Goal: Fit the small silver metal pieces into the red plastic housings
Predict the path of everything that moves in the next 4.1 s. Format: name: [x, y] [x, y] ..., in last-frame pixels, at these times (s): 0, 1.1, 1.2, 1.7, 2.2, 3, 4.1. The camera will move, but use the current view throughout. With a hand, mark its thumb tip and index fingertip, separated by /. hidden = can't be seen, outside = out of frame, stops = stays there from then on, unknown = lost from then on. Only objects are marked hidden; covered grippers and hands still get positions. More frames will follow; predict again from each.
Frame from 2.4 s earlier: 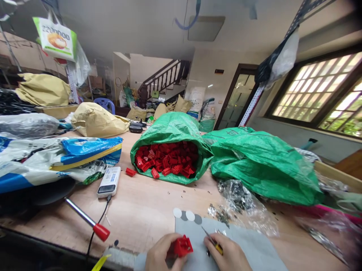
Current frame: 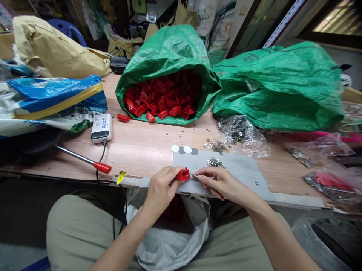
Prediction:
right hand: [197, 177]/[194, 180] [195, 175]/[187, 175] [194, 175]/[187, 176] [195, 175]/[186, 175] [195, 175]/[188, 176] [193, 173]/[185, 176] [192, 176]/[195, 185]

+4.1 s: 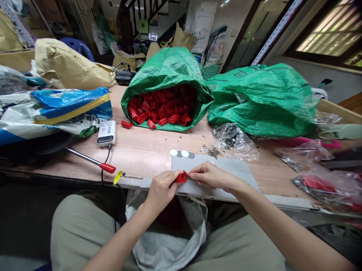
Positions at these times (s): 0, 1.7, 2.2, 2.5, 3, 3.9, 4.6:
red plastic housing: [182, 178] [174, 171] [181, 172] [182, 172] [178, 175] [180, 173] [185, 186]
left hand: [178, 179]/[185, 174] [174, 166]/[170, 188] [173, 170]/[177, 182] [181, 169]/[180, 177] [175, 175]/[176, 181] [176, 169]/[175, 180] [183, 193]/[176, 179]
right hand: [188, 176]/[191, 185] [187, 174]/[178, 162] [196, 179]/[186, 165] [198, 182]/[190, 168] [195, 182]/[182, 170] [195, 184]/[187, 164] [199, 178]/[183, 170]

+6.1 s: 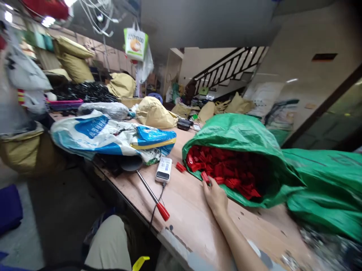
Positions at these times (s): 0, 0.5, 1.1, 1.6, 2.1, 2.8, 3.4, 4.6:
red plastic housing: [205, 178] [208, 189] outside outside outside outside outside outside
right hand: [205, 181]/[207, 179] [204, 186]/[206, 190] outside outside outside [300, 265]/outside outside outside/[267, 270]

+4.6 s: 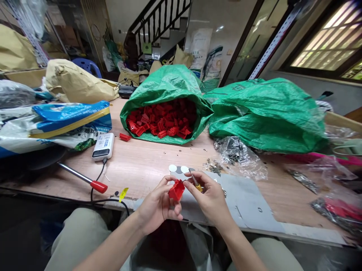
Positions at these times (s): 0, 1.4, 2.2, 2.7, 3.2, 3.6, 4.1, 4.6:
red plastic housing: [176, 190] [176, 195] [173, 195] [171, 196] [172, 201] [178, 201] [174, 198] [171, 195]
small yellow-handled screwdriver: [197, 184] [194, 188] [191, 190] [189, 198] [187, 197] [187, 191] [215, 200] [205, 189]
left hand: [174, 184]/[176, 181] [176, 189]/[177, 184] [172, 190]/[176, 184] [172, 190]/[177, 185] [173, 195]/[180, 191] [177, 201]/[184, 193] [176, 203]/[181, 197] [175, 201]/[176, 193]
right hand: [185, 181]/[185, 176] [181, 187]/[180, 178] [179, 187]/[188, 196] [179, 191]/[178, 200] [176, 196]/[173, 196] [178, 195]/[179, 194] [204, 196]/[202, 194] [196, 193]/[199, 196]

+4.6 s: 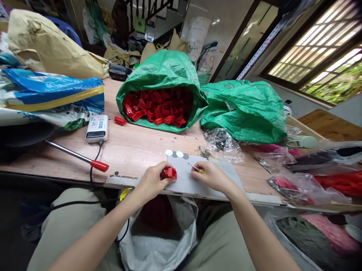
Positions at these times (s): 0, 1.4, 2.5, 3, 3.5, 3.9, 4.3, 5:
small yellow-handled screwdriver: [198, 169] [191, 174] [191, 184] [191, 183] [190, 185] [189, 183] [188, 185] [184, 178]
small silver metal piece: hidden [183, 168] [179, 177] stops
left hand: [174, 179]/[174, 173] [171, 180]/[169, 177] [170, 180]/[169, 177] [166, 181]/[167, 181] [170, 180]/[165, 178] [169, 180]/[165, 178] [171, 179]/[167, 178] [170, 180]/[170, 179]
right hand: [190, 173]/[192, 176] [179, 172]/[181, 175] [180, 176]/[180, 181] [180, 177]/[179, 183] [179, 174]/[179, 181] [179, 175]/[179, 182] [177, 175]/[179, 183] [176, 178]/[177, 185]

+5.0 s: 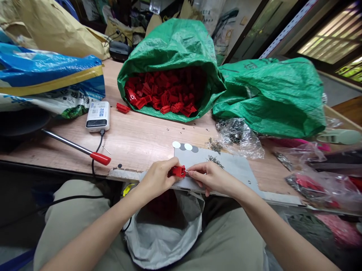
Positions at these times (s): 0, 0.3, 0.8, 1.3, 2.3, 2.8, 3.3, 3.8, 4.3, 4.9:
red plastic housing: [179, 172] [179, 171] [179, 172] [178, 170] [168, 165] hidden hidden hidden hidden hidden
red plastic housing: [123, 108] [123, 108] [123, 108] [123, 108] [123, 108] [123, 108] [158, 135] [178, 166] [175, 162] [169, 170]
small yellow-handled screwdriver: [194, 174] [193, 174] [193, 173] [193, 172] [152, 129] [136, 111] [170, 139] [220, 148] [216, 144] [196, 163]
left hand: [178, 175]/[178, 175] [179, 175]/[177, 174] [177, 175]/[176, 176] [182, 174]/[177, 171] [166, 161]/[162, 174] [177, 207]/[178, 205] [164, 163]/[161, 149] [183, 174]/[183, 164] [178, 168]/[176, 158] [169, 158]/[171, 163]
right hand: [185, 174]/[185, 180] [186, 173]/[186, 181] [186, 175]/[193, 185] [188, 172]/[184, 176] [186, 169]/[179, 156] [131, 116]/[130, 107] [152, 137]/[156, 143] [213, 148]/[209, 149] [203, 144]/[204, 148] [179, 161]/[179, 159]

